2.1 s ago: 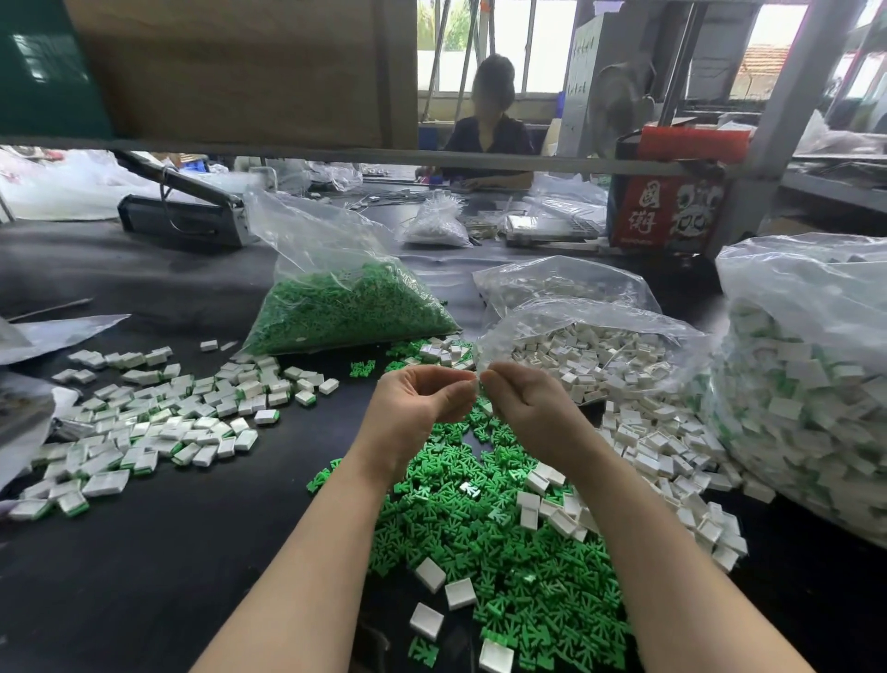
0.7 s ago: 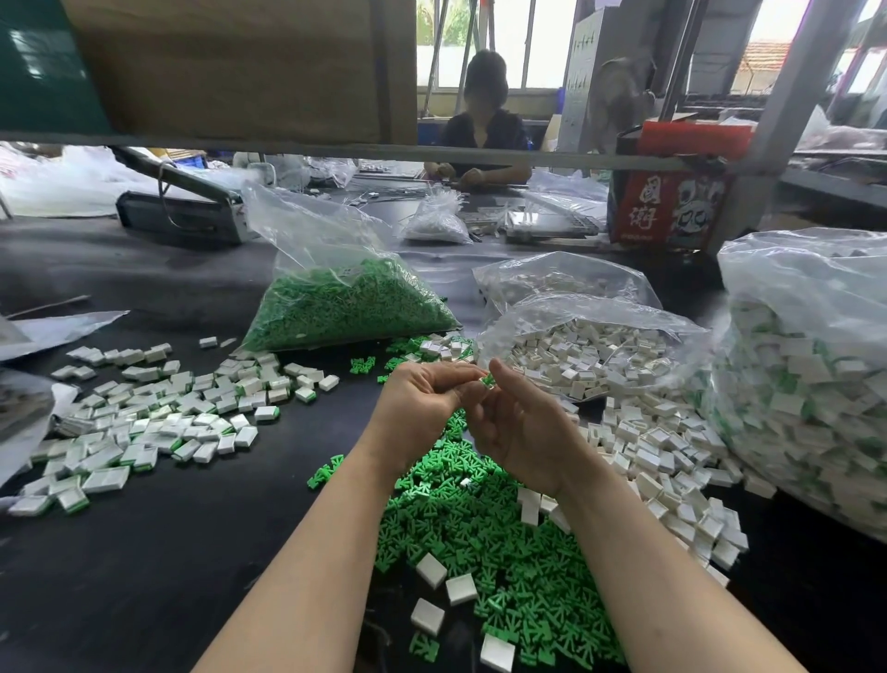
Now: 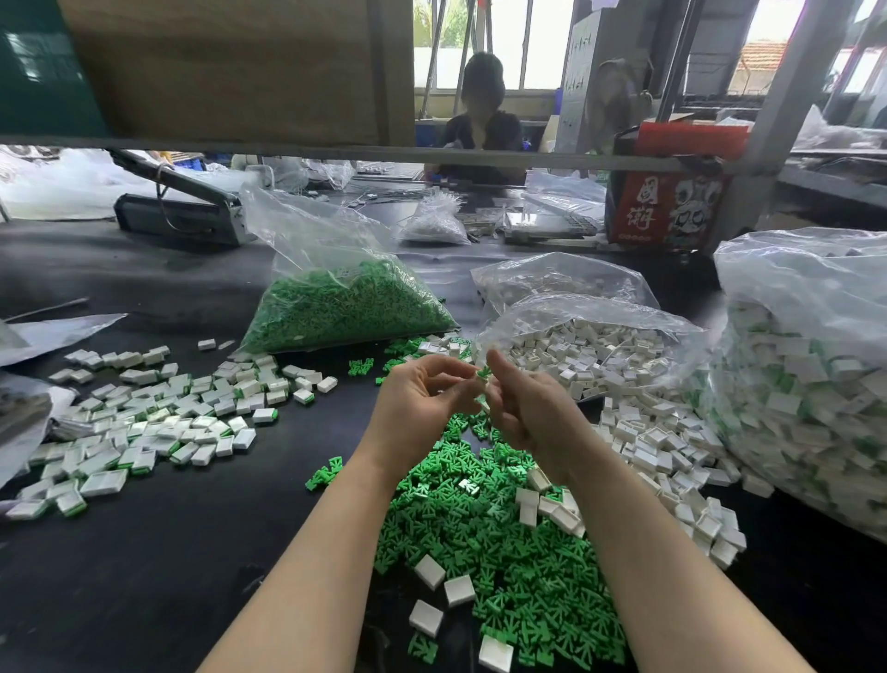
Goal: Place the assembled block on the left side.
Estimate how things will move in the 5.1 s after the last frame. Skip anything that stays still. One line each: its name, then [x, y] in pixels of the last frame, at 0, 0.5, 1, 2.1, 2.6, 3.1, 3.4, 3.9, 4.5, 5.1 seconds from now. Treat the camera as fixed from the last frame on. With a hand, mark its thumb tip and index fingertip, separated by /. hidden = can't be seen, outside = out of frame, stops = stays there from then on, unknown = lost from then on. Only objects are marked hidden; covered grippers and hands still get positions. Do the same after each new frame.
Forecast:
small green plastic clip: [482, 373] [489, 370] [491, 369] [483, 355] [479, 366] hidden hidden hidden [486, 369] [486, 370]
left hand: [482, 383]/[480, 378] [479, 373]/[488, 389] [487, 379]/[492, 395] [479, 368]/[483, 366] [475, 374]/[478, 383] [470, 378]/[477, 408] [475, 386]/[463, 413] [476, 391]/[476, 418] [481, 372]/[499, 381] [475, 369]/[488, 370]
right hand: [488, 351]/[492, 408] [495, 362]/[500, 390] [493, 357]/[492, 377] [491, 346]/[487, 352] [483, 367]/[488, 380] [486, 377]/[495, 400] [480, 389]/[490, 411] [474, 393]/[480, 417] [491, 358]/[478, 400] [489, 354]/[473, 398]

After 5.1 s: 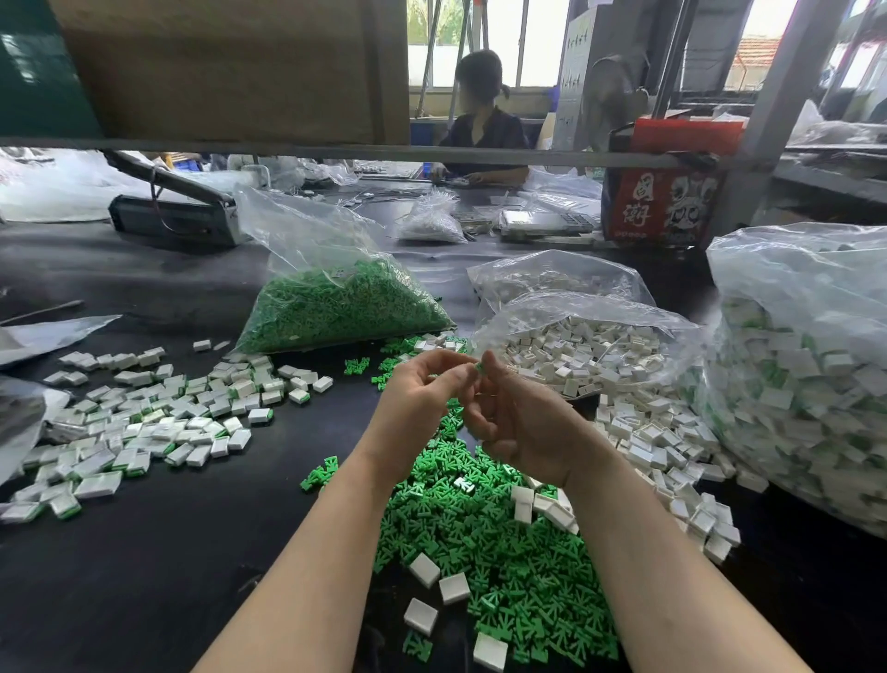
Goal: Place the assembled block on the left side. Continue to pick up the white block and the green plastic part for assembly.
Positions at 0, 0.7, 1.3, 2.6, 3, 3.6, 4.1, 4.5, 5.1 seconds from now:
small white plastic block: hidden hidden hidden hidden hidden hidden [476, 383] [466, 368] [422, 354]
left hand: [469, 367]/[482, 368] [460, 378]/[471, 377] [465, 373]/[471, 379] [470, 364]/[475, 368] [311, 374]/[326, 373] [261, 386]/[283, 366] [453, 392]/[455, 379] [488, 380]/[475, 371] [426, 356]/[436, 353]
right hand: [483, 352]/[467, 396] [472, 356]/[454, 412] [461, 363]/[448, 393] [482, 349]/[470, 400] [512, 374]/[517, 406] [521, 407]/[494, 390] [478, 390]/[488, 387] [473, 385]/[478, 377] [445, 452]/[434, 443]

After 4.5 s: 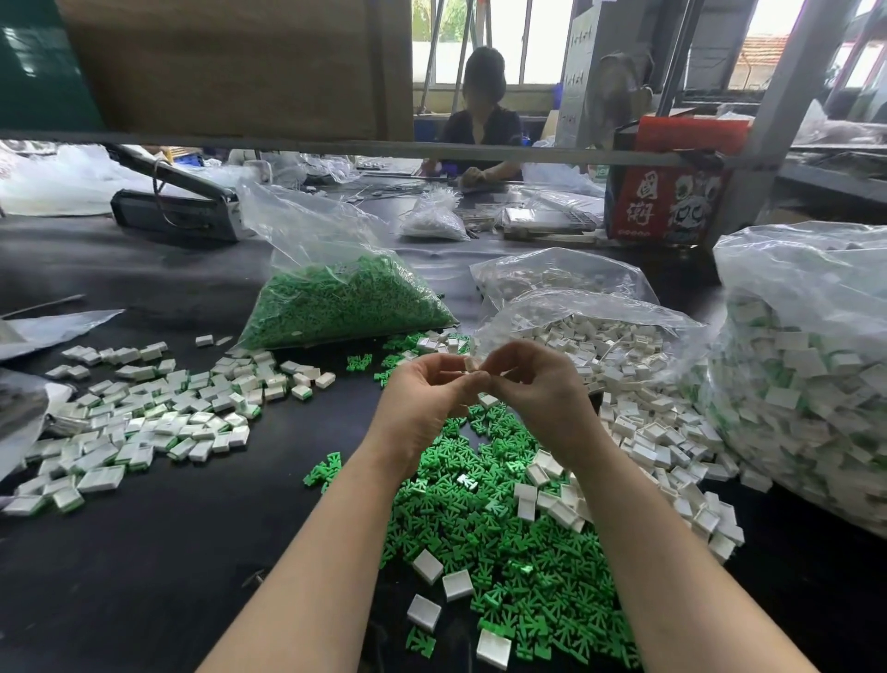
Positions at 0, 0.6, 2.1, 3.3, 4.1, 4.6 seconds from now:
small white plastic block: [470, 365] [426, 351] [479, 358] [469, 363] hidden hidden
small green plastic clip: hidden hidden [491, 351] [476, 367] [477, 365] hidden
left hand: [492, 377]/[479, 368] [430, 353]/[440, 349] [481, 364]/[473, 362] [470, 372]/[467, 371] [474, 367]/[473, 380] [467, 372]/[466, 406]
right hand: [476, 382]/[482, 374] [448, 449]/[437, 440] [499, 350]/[495, 350] [484, 360]/[491, 391] [487, 361]/[491, 389] [476, 371]/[478, 405]

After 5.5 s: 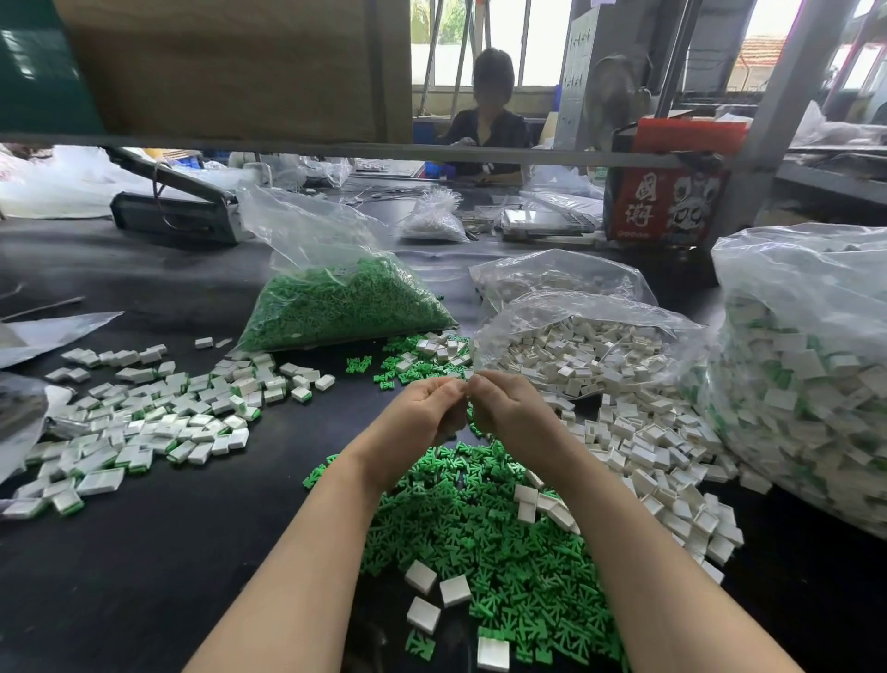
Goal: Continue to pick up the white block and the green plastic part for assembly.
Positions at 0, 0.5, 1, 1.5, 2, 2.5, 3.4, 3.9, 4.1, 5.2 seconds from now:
small green plastic clip: hidden [466, 378] [462, 379] [466, 373] [469, 366] [473, 359] hidden hidden hidden hidden
left hand: [465, 383]/[466, 406] [463, 386]/[473, 400] [462, 388]/[466, 413] [466, 383]/[483, 411] [474, 363]/[493, 338] [468, 365]/[473, 362] [470, 363]/[470, 372] [468, 365]/[467, 376] [474, 364]/[473, 375] [256, 404]/[279, 368]
right hand: [469, 378]/[473, 411] [468, 383]/[483, 410] [462, 383]/[463, 413] [460, 404]/[464, 402] [485, 338]/[450, 390] [479, 340]/[446, 381] [468, 348]/[454, 383] [464, 359]/[441, 395] [473, 347]/[467, 400] [520, 388]/[522, 382]

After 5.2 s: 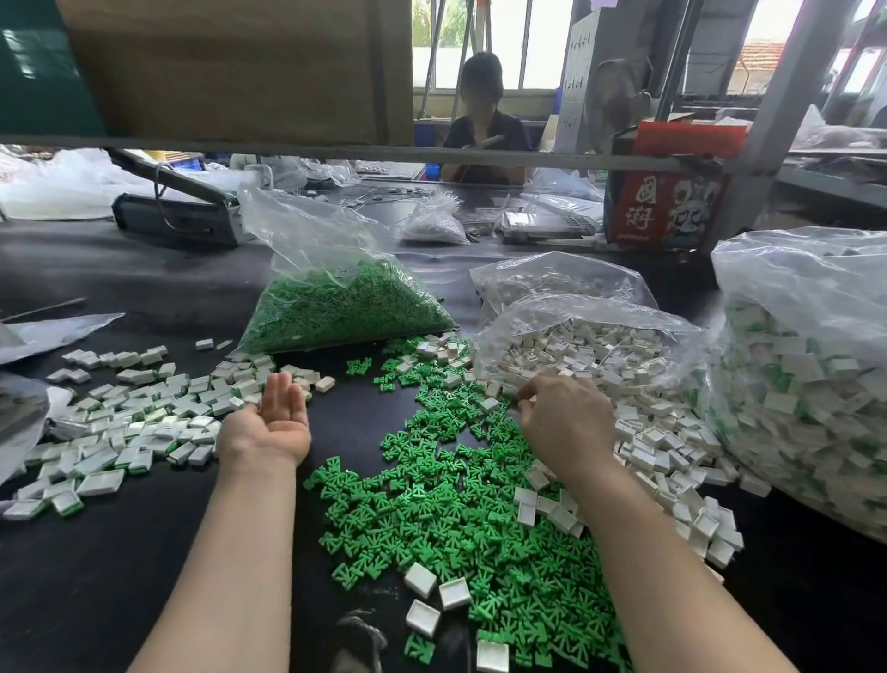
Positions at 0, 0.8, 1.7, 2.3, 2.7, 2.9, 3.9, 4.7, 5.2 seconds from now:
small green plastic clip: hidden hidden hidden hidden [479, 356] [482, 352] [468, 351] [474, 370] [471, 376]
left hand: [256, 405]/[279, 370] [402, 374]/[420, 376] [467, 376]/[459, 367] [455, 362]/[452, 350] [447, 363]/[441, 352] [454, 365]/[448, 354] [471, 369]/[463, 360] [470, 376]/[476, 369] [464, 381]/[473, 371]
right hand: [520, 390]/[522, 384] [554, 394]/[559, 402] [443, 460]/[442, 429] [463, 433]/[463, 425] [484, 363]/[481, 353] [486, 351]/[484, 344] [478, 358]/[479, 348] [480, 361]/[483, 382] [476, 367]/[480, 397]

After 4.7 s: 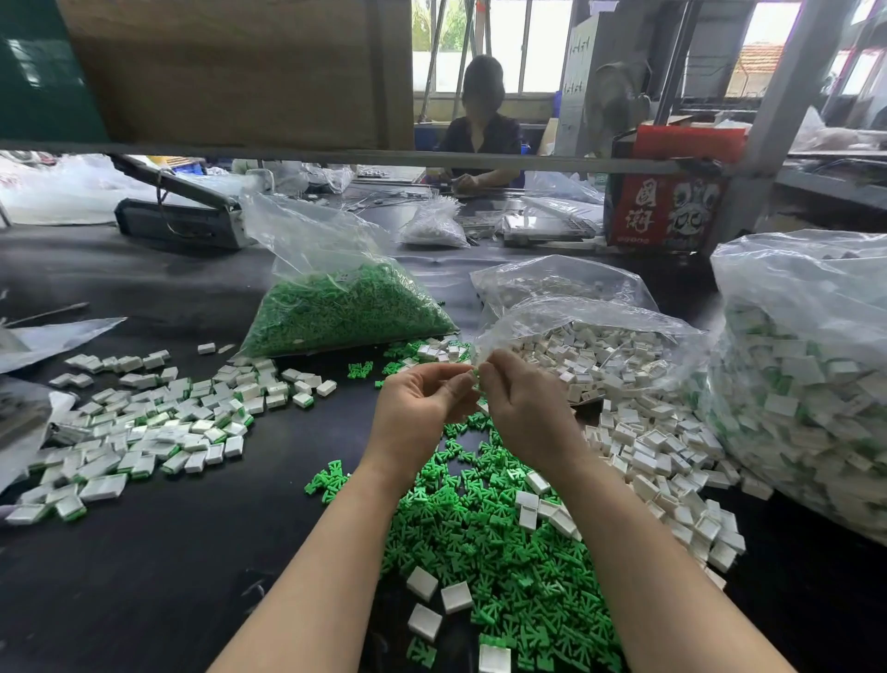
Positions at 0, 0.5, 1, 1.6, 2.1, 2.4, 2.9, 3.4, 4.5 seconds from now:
left hand: [471, 380]/[478, 373] [465, 385]/[474, 374] [469, 385]/[478, 377] [470, 373]/[472, 363] [466, 376]/[476, 370] [460, 381]/[471, 383] [459, 380]/[463, 387] [460, 377]/[462, 384] [434, 360]/[436, 361]
right hand: [481, 365]/[485, 385] [477, 370]/[481, 401] [474, 376]/[479, 402] [477, 371]/[454, 400] [474, 361]/[444, 394] [465, 366]/[435, 399] [454, 372]/[449, 426] [458, 374]/[450, 424] [491, 351]/[473, 410]

